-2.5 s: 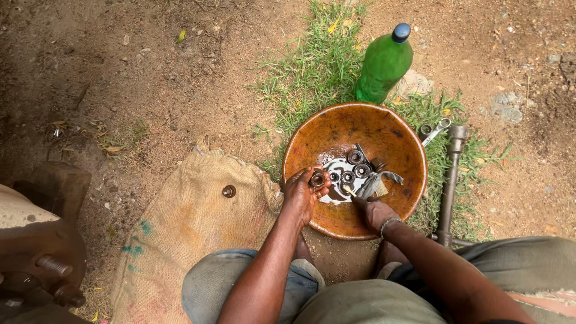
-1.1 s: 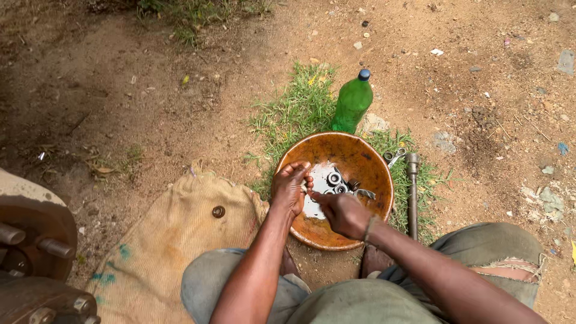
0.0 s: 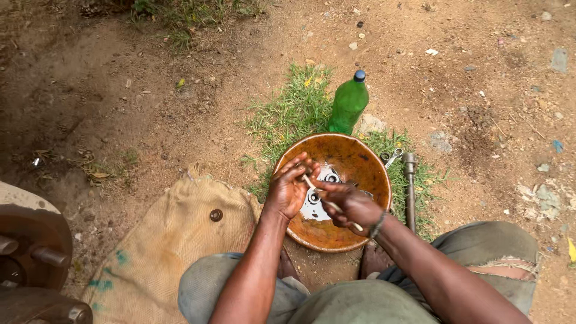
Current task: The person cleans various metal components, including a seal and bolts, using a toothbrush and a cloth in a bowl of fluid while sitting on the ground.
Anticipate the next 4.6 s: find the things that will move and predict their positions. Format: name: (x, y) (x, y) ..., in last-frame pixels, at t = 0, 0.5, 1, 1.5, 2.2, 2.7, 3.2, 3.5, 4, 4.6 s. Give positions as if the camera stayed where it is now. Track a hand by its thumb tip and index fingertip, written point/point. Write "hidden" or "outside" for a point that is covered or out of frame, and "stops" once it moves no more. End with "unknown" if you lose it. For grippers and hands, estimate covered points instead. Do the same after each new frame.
white toothbrush: (331, 203) (322, 197) (314, 191) (307, 186) (329, 189) (326, 194) (317, 191) (313, 189) (306, 187) (305, 188)
left hand: (301, 169)/(303, 158) (313, 181)/(309, 172) (308, 175)/(307, 172) (306, 171)/(304, 166) (298, 171)/(302, 169) (309, 175)/(310, 170) (303, 171)/(302, 174) (300, 170)/(302, 175) (298, 169)/(302, 168) (290, 163)/(296, 164)
right hand: (328, 203)/(316, 193) (339, 203)/(318, 192) (337, 207)/(318, 196) (333, 207)/(320, 193) (343, 210)/(333, 193) (332, 205)/(320, 188) (331, 208)/(314, 200) (330, 212)/(308, 198) (330, 206)/(312, 191) (320, 208)/(312, 196)

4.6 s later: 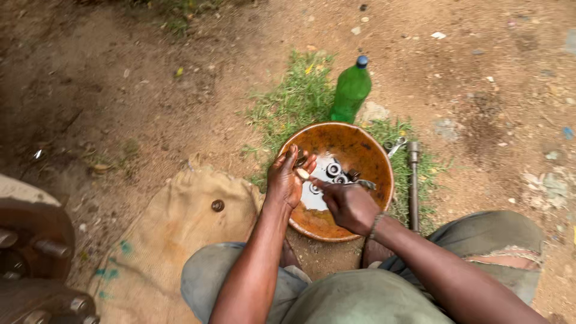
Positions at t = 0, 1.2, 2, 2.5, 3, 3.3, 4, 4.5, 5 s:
dark metal flanged nut: (301, 160) hidden (305, 172) (309, 177) (308, 180) (302, 182) (298, 185) stops
white toothbrush: (308, 177) hidden (348, 212) (331, 215) (318, 228) stops
small grey cloth: (364, 184) (364, 184) (364, 184) (364, 184) (349, 173) (344, 161) (321, 189) (320, 179) (324, 188)
left hand: (293, 152)/(300, 153) (305, 161)/(306, 156) (319, 178)/(307, 166) (309, 171)/(304, 169) (315, 186)/(301, 173) (313, 181)/(300, 173) (305, 184)/(300, 176) stops
right hand: (324, 197)/(316, 186) (317, 200)/(309, 191) (355, 222)/(344, 210) (345, 224)/(335, 221) (353, 209)/(355, 218) (335, 211)/(332, 211) (337, 227)/(336, 234) (321, 222)/(325, 231) (338, 230)/(342, 235)

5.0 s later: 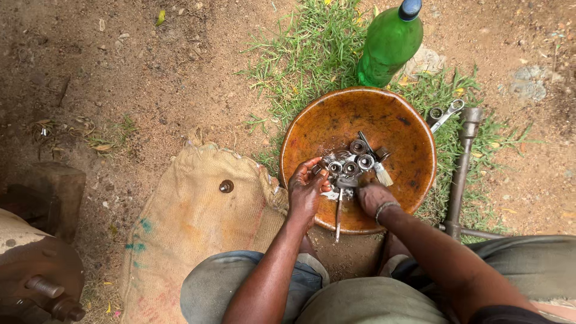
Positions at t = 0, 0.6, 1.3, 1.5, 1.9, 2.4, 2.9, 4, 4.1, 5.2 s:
dark metal flanged nut: (318, 170) (321, 172) (327, 173) (337, 165) (359, 152) (378, 154) (390, 144) (375, 148) (378, 146) (372, 151)
small grey cloth: (349, 182) (357, 199) (376, 200) (371, 222) (317, 237) (311, 232) (350, 222) (338, 235) (348, 244) (339, 225)
left hand: (325, 173)/(319, 160) (329, 173)/(325, 160) (333, 178)/(328, 161) (345, 175)/(339, 153) (363, 164)/(360, 145) (380, 151)/(386, 152) (382, 152)/(374, 126) (372, 153)/(369, 136) (372, 152)/(369, 136) (365, 150)/(366, 140)
right hand: (367, 199)/(371, 202) (363, 196)/(366, 201) (387, 197)/(389, 195) (386, 185)/(376, 173) (380, 161)/(369, 148) (355, 145)/(360, 160) (389, 150)/(391, 165) (385, 161)/(377, 150) (387, 164)/(381, 145) (385, 151)/(381, 163)

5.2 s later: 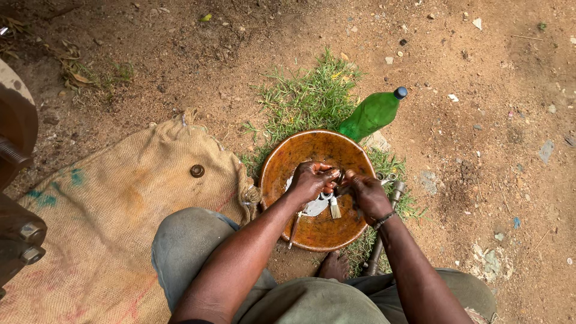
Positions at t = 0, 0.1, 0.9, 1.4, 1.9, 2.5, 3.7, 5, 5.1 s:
small grey cloth: (347, 184) (357, 182) (353, 179) (355, 181) (354, 184) (350, 191) (350, 198) (343, 201) (339, 200)
left hand: (336, 171)/(334, 168) (336, 170)/(334, 168) (335, 167)/(334, 173) (328, 162)/(333, 170) (331, 163)/(335, 171) (340, 178)/(340, 176) (341, 187)/(341, 176) (333, 181)/(331, 175) (330, 174)/(328, 170)
right hand: (349, 176)/(342, 185) (351, 182)/(349, 170) (353, 174)/(351, 166) (353, 179)/(350, 172) (342, 186)/(353, 166) (349, 183)/(343, 191) (353, 179)/(345, 192) (347, 178)/(334, 190) (342, 181)/(332, 190)

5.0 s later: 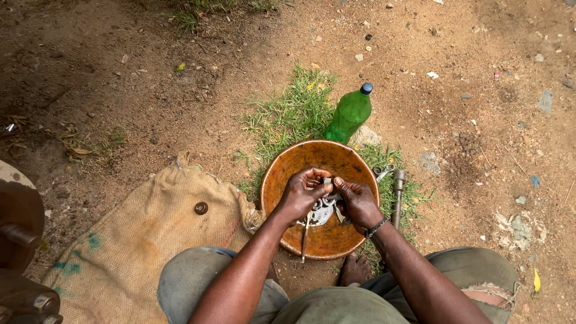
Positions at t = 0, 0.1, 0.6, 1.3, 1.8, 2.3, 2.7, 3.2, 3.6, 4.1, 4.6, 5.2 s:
dark metal flanged nut: (328, 183) (323, 186) (326, 184) (323, 183) (312, 190) (319, 190) (317, 191) (316, 190) (315, 191) (315, 188) (312, 191) (316, 193)
small grey cloth: (340, 202) (336, 203) (340, 204) (340, 210) (336, 196) (341, 198) (338, 198) (338, 197) (332, 213) (330, 213) (326, 204) (331, 211)
left hand: (327, 186)/(324, 180) (322, 180)/(320, 177) (327, 189)/(324, 180) (323, 188)/(322, 180) (310, 185)/(311, 191) (314, 189)/(316, 189) (313, 192)/(315, 190) (313, 192)/(313, 187) (317, 197)/(315, 185) (317, 195)/(315, 186) (311, 192)/(310, 187) (319, 197)/(313, 182)
right hand: (336, 180)/(329, 195) (333, 184)/(328, 195) (334, 183)/(328, 193) (330, 188)/(323, 183) (324, 204)/(321, 182) (322, 202)/(325, 177) (321, 202)/(322, 178) (321, 200)/(320, 180) (325, 192)/(315, 192) (324, 188)/(314, 196) (320, 187)/(317, 199) (325, 187)/(323, 206)

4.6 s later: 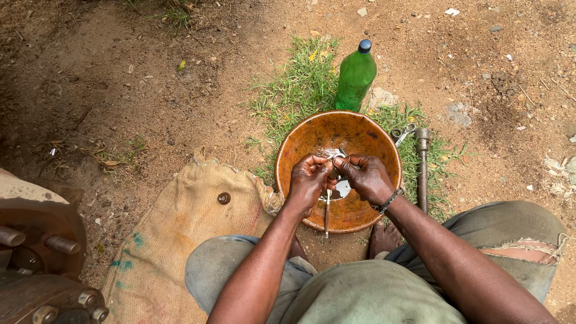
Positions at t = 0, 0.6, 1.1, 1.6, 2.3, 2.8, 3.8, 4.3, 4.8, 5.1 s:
dark metal flanged nut: (330, 166) (334, 168) (343, 170) (333, 165) (343, 171) (341, 173) (341, 169) (340, 167) (340, 172) (341, 173)
small grey cloth: (347, 177) (353, 183) (363, 182) (377, 179) (364, 176) (362, 176) (362, 175) (363, 171) (355, 183) (356, 184)
left hand: (330, 167)/(329, 162) (337, 171)/(329, 157) (344, 185)/(340, 157) (338, 177)/(333, 154) (343, 185)/(345, 159) (341, 187)/(341, 161) (340, 184)/(339, 160) (338, 183)/(337, 159) (338, 186)/(337, 161) (339, 187)/(338, 161)
right hand: (336, 161)/(336, 173) (342, 160)/(344, 180) (358, 160)/(349, 154) (366, 166)/(362, 161) (349, 176)/(351, 174) (349, 173)/(351, 181) (351, 179)/(348, 168) (349, 168)/(347, 164) (346, 169)/(352, 188) (347, 168)/(350, 185)

